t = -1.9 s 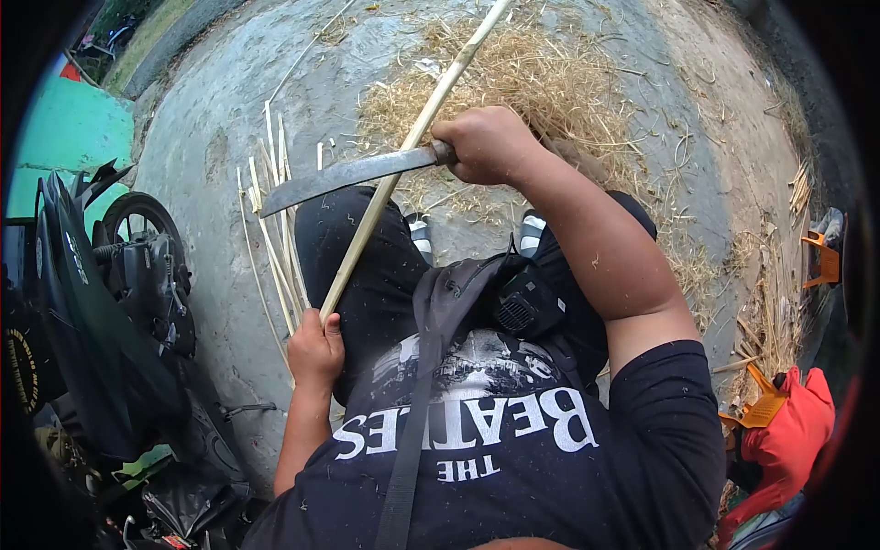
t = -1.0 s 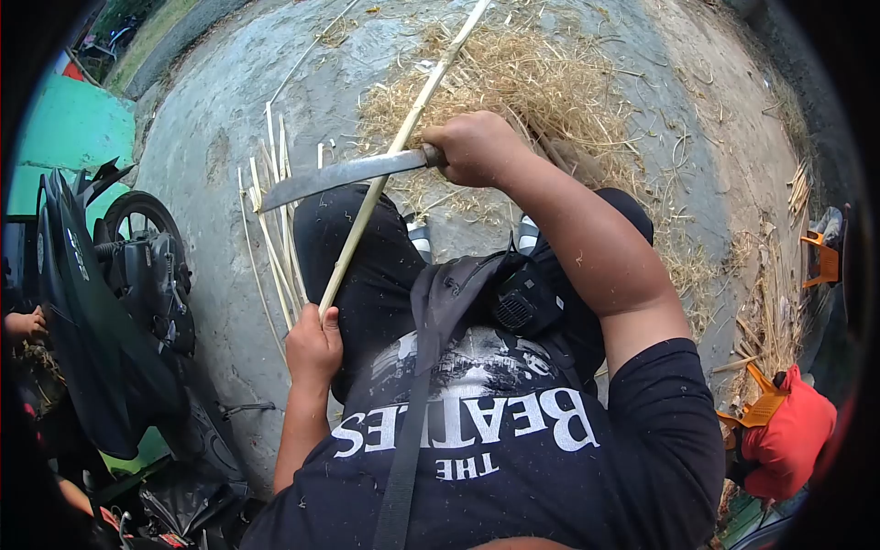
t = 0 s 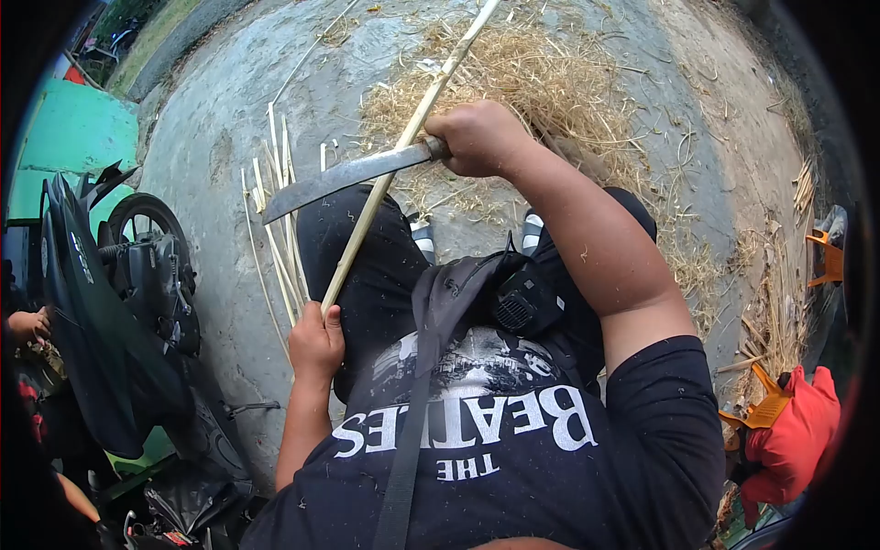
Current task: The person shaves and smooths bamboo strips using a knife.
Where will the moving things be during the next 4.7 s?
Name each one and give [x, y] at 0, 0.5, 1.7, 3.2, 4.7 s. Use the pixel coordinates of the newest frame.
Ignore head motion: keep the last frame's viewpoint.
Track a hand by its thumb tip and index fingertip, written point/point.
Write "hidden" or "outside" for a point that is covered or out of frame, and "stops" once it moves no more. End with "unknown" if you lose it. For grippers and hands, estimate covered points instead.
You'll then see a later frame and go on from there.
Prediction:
long curved knife: [369, 166] [365, 150] [395, 144] [379, 111] [370, 119]
right hand: [443, 145]/[445, 139] [449, 146]/[445, 139] [483, 142]/[485, 122] [460, 132]/[466, 125] [453, 135]/[456, 128]

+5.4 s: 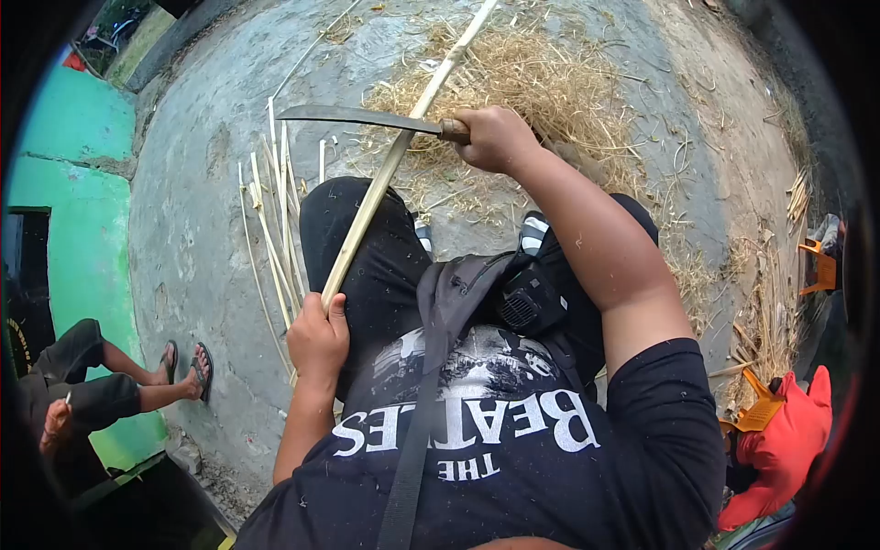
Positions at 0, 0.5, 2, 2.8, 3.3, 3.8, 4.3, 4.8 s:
long curved knife: [382, 118] [369, 146] [425, 57] [407, 78] [418, 74] [425, 57] [437, 47] [475, 21]
right hand: [460, 138]/[464, 132] [454, 152]/[456, 144] [489, 105]/[494, 100] [473, 117]/[479, 115] [483, 107]/[491, 104] [486, 99]/[492, 101] [492, 92]/[501, 94] [511, 77]/[518, 81]

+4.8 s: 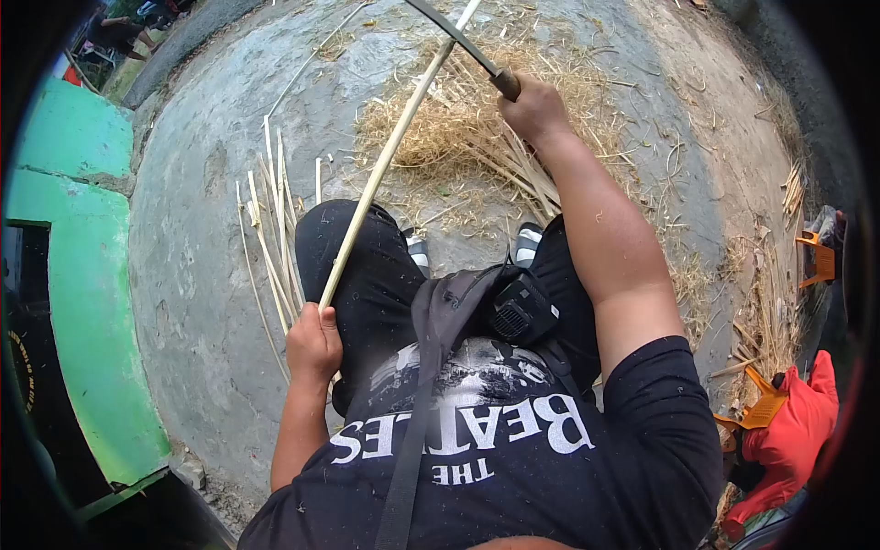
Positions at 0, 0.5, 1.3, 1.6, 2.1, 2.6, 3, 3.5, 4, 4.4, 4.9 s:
long curved knife: [461, 39] [402, 102] [374, 128] [430, 67] [400, 76] [370, 159] [368, 161] [372, 191] [377, 150] [362, 157] [361, 189]
long bamboo strip: [388, 154] [391, 159] [395, 151] [403, 151] [404, 155] [372, 146] [384, 157] [407, 176] [400, 174] [392, 171] [399, 173]
left hand: [331, 306]/[322, 321] [333, 306]/[323, 322] [336, 304]/[325, 321] [332, 305]/[320, 325] [324, 313]/[317, 333] [322, 329]/[322, 338] [327, 334]/[328, 348] [337, 338]/[326, 349] [338, 328]/[329, 343] [336, 325]/[327, 343] [331, 324]/[324, 344]
right hand: [498, 93]/[506, 97] [479, 129]/[481, 125] [460, 139]/[467, 133] [485, 117]/[492, 112] [457, 130]/[468, 118] [455, 171]/[460, 152] [457, 175]/[458, 158] [454, 185]/[451, 174] [457, 172]/[457, 162] [440, 164]/[444, 156] [445, 178]/[447, 167]

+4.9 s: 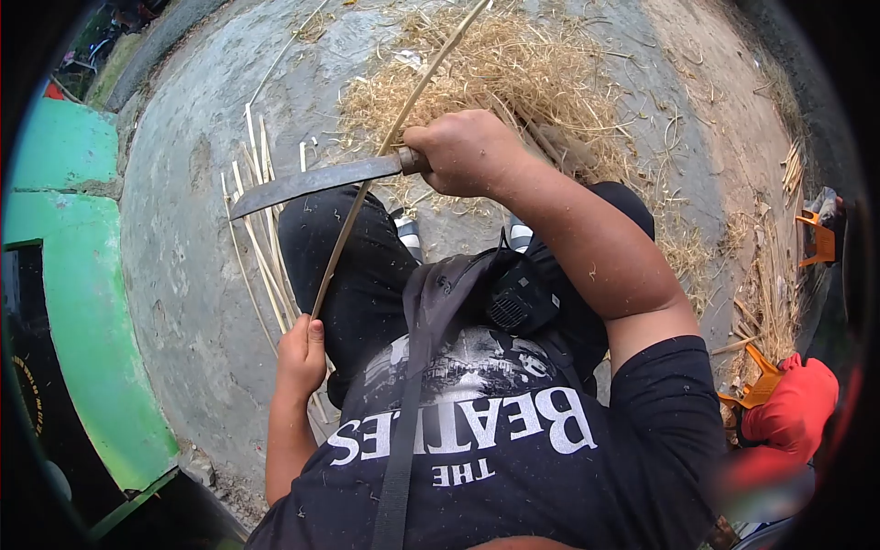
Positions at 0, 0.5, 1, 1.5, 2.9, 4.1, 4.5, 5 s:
long curved knife: [338, 175] [344, 118] [355, 100] [340, 138] [374, 74] [386, 67] [394, 55] [420, 39]
long bamboo strip: [381, 154] [358, 158] [369, 146] [370, 153] [363, 170] [361, 170] [358, 175] [365, 165]
left hand: [318, 319]/[313, 338] [316, 316]/[316, 335] [317, 317]/[312, 335] [319, 318]/[314, 336] [317, 345]/[311, 363] [311, 361]/[309, 375] [305, 361]/[301, 376] [303, 354]/[300, 368]
right hand: [428, 157]/[431, 146] [430, 139]/[430, 129] [444, 126]/[441, 118] [428, 144]/[432, 136] [453, 110]/[450, 103] [468, 101]/[467, 95] [469, 99]/[463, 89] [485, 86]/[483, 80]

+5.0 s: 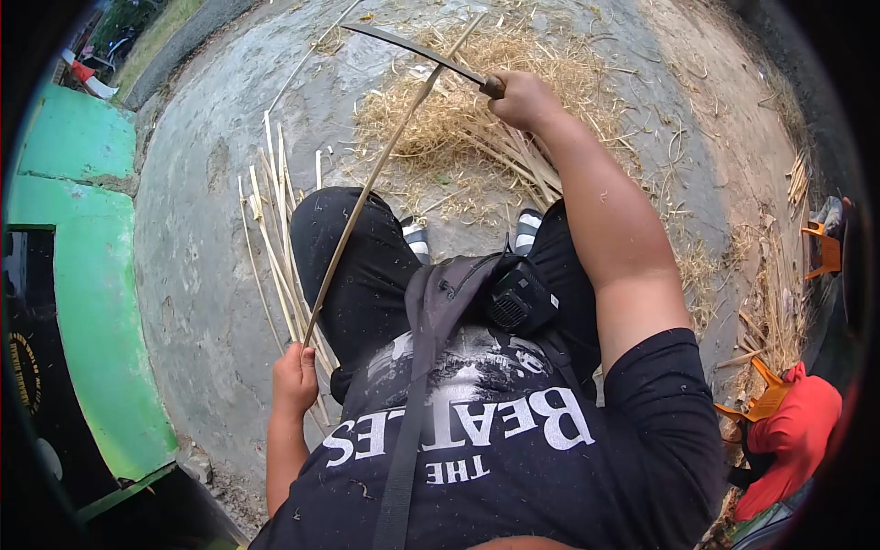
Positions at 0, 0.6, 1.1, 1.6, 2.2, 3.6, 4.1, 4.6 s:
long curved knife: [430, 54] [415, 88] [495, 34] [376, 150] [376, 122] [384, 114] [376, 132] [372, 138]
long bamboo strip: [378, 169] [375, 194] [361, 185] [391, 158] [388, 161] [394, 155] [401, 154] [403, 152]
left hand: [310, 345]/[306, 359] [294, 371]/[291, 384] [295, 366]/[298, 375] [323, 315]/[333, 331] [330, 312]/[326, 327] stops
right hand: [490, 98]/[488, 92] [490, 111]/[495, 107] [510, 84]/[515, 76] [459, 145]/[459, 135] [457, 143]/[455, 135] [467, 128]/[464, 123] [458, 141]/[456, 134] [454, 134]/[454, 130]

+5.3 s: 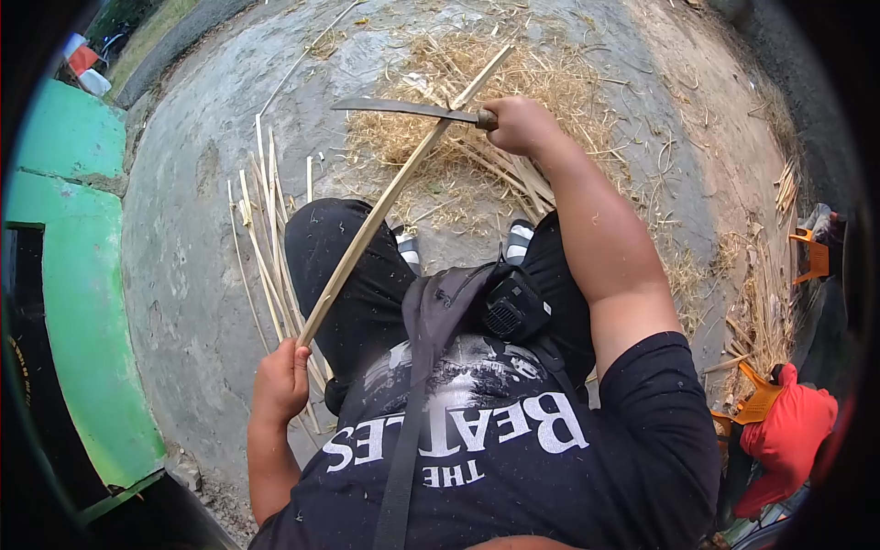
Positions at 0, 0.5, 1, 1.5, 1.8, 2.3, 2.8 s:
long curved knife: [421, 109] [411, 102] [423, 92] [441, 81] [429, 71] [392, 124] [373, 135]
long bamboo strip: [396, 187] [375, 182] [374, 186] [381, 208] [376, 206] [387, 180] [365, 185]
left hand: [301, 345]/[300, 354] [299, 349]/[298, 359] [293, 359]/[294, 371] [287, 375]/[288, 385] [298, 381]/[293, 385] [321, 342]/[319, 354] [290, 352]/[292, 366]
right hand: [489, 131]/[488, 126] [488, 129]/[484, 123] [493, 120]/[491, 114] [506, 113]/[504, 109] [494, 104]/[497, 102] [476, 132]/[473, 128] [458, 143]/[454, 137]

